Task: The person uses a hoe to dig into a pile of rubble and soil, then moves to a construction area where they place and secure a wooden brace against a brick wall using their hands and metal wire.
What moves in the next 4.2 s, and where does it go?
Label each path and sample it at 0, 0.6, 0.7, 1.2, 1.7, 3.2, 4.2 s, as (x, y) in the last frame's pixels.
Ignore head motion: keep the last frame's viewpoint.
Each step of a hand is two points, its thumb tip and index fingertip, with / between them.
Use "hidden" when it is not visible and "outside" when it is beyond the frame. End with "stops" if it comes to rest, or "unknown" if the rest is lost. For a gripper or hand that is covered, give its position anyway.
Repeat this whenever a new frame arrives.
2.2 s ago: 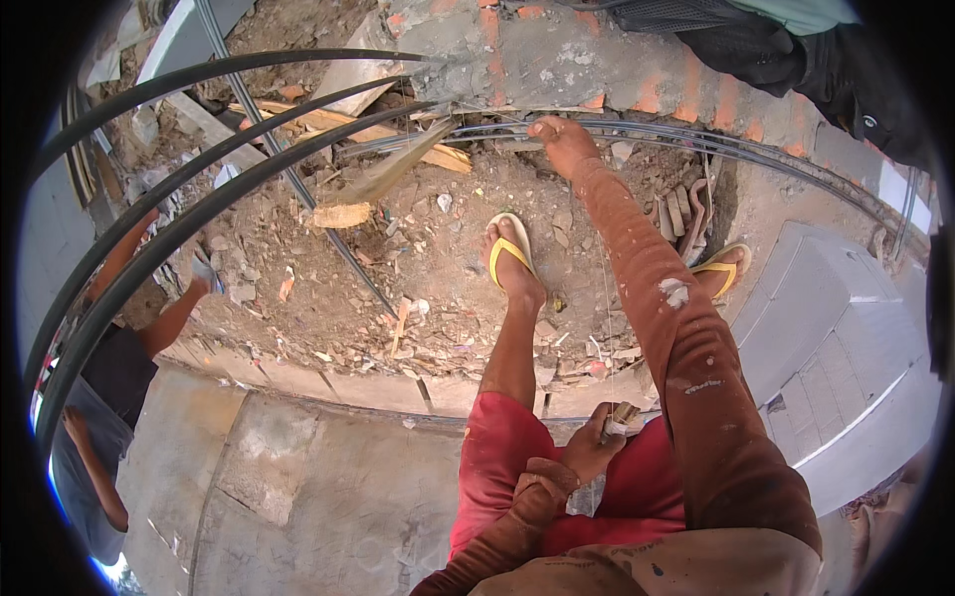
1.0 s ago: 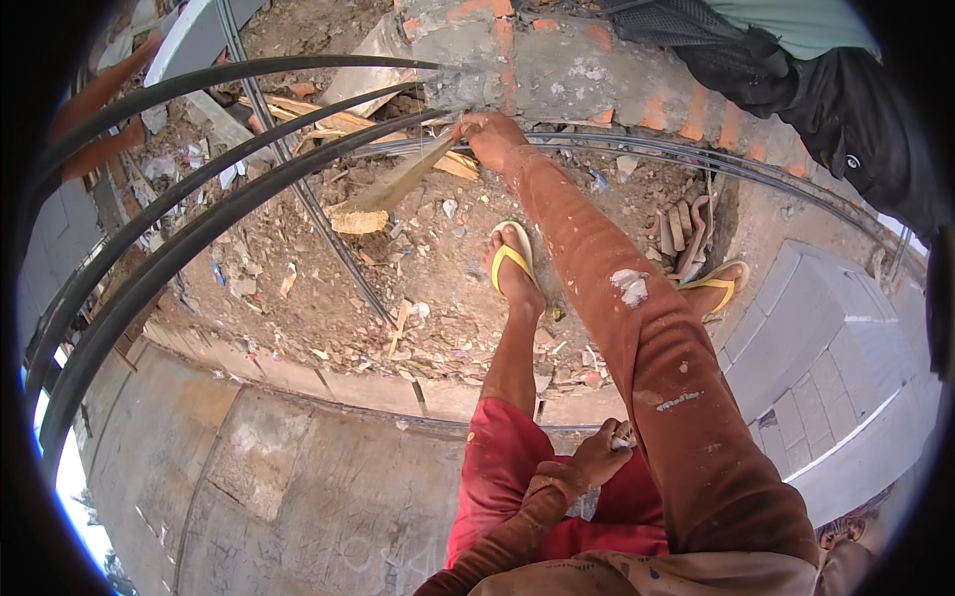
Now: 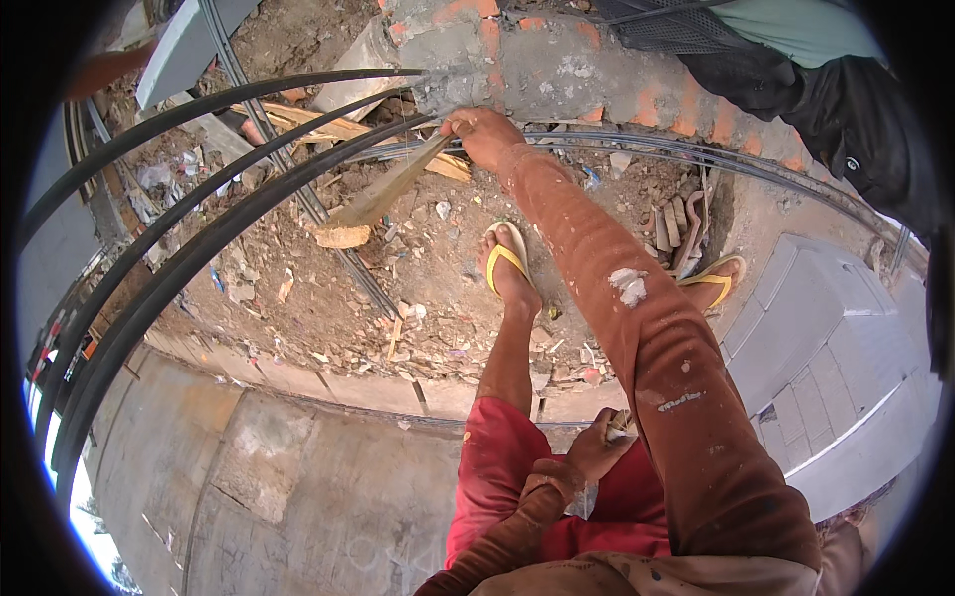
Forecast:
stick spool wound with string: (621, 426) (626, 427) (623, 427) (534, 271) (497, 225) (485, 234) (485, 234)
thin tying line: hidden hidden hidden (506, 160) (492, 156) (460, 148) (454, 124)
left hand: (631, 437)/(621, 418) (635, 438)/(631, 419) (634, 439)/(628, 420) (549, 291)/(545, 263) (495, 241)/(489, 214) (428, 148)/(429, 152) (437, 125)/(435, 127)
right hand: (462, 120)/(454, 127) (483, 132)/(474, 139) (504, 145)/(496, 151) (535, 174)/(529, 166) (529, 188)/(523, 185) (503, 161)/(495, 152) (475, 130)/(477, 128)

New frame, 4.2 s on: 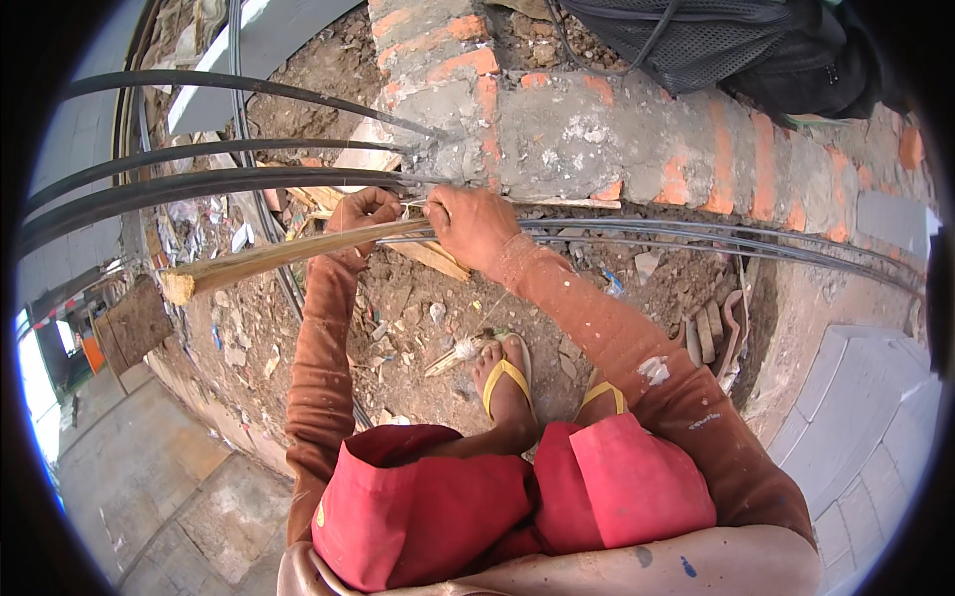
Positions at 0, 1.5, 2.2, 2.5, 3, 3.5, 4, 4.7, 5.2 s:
thin tying line: (413, 204) (421, 206) (427, 207) (432, 198) (420, 199) (431, 197) (424, 206) (435, 192) (422, 200)
left hand: (397, 205)/(396, 209) (394, 184)/(388, 179) (401, 185)/(398, 173) (407, 197)/(409, 186) (400, 206)/(377, 189) (411, 196)/(410, 194) (393, 203)/(390, 208) (370, 132)/(389, 143) (361, 138)/(371, 133)
right hand: (432, 210)/(438, 209) (456, 221)/(456, 220) (458, 225)/(458, 224) (450, 212)/(451, 212) (443, 207)/(446, 209) (447, 210)/(448, 207) (459, 215)/(459, 211) (471, 213)/(471, 210) (477, 229)/(466, 223)

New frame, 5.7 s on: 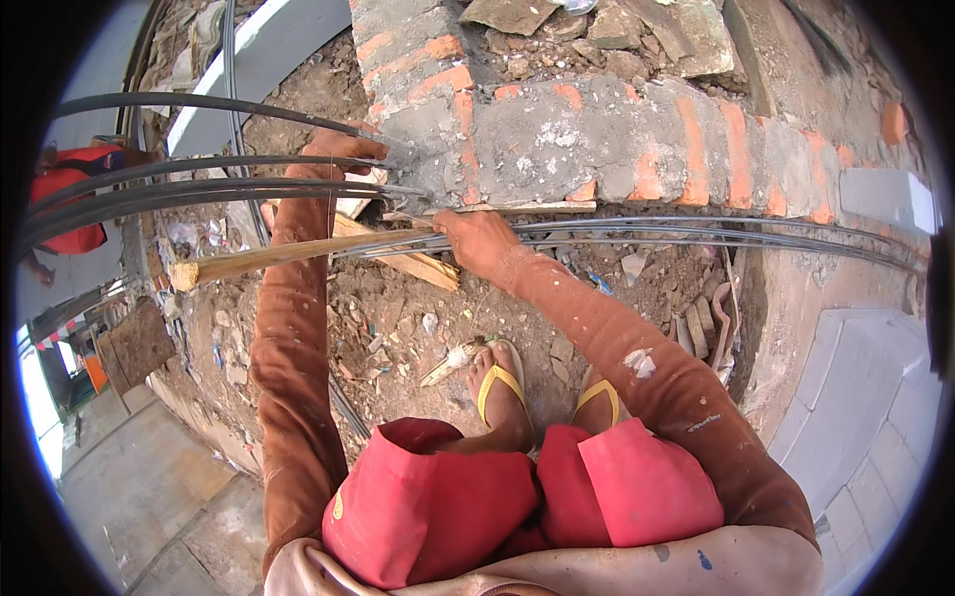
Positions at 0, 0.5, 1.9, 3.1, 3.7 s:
stick spool wound with string: (454, 361) (454, 361) (454, 361) (383, 553) hidden
thin tying line: (410, 213) (413, 212) (422, 195) (695, 308) hidden
left hand: (380, 147)/(375, 144) (339, 160)/(364, 164) (358, 155)/(353, 143) outside/(385, 557) unknown
right hand: (449, 232)/(441, 227) (451, 234)/(439, 228) (472, 230)/(458, 221) (731, 334)/(729, 360) unknown

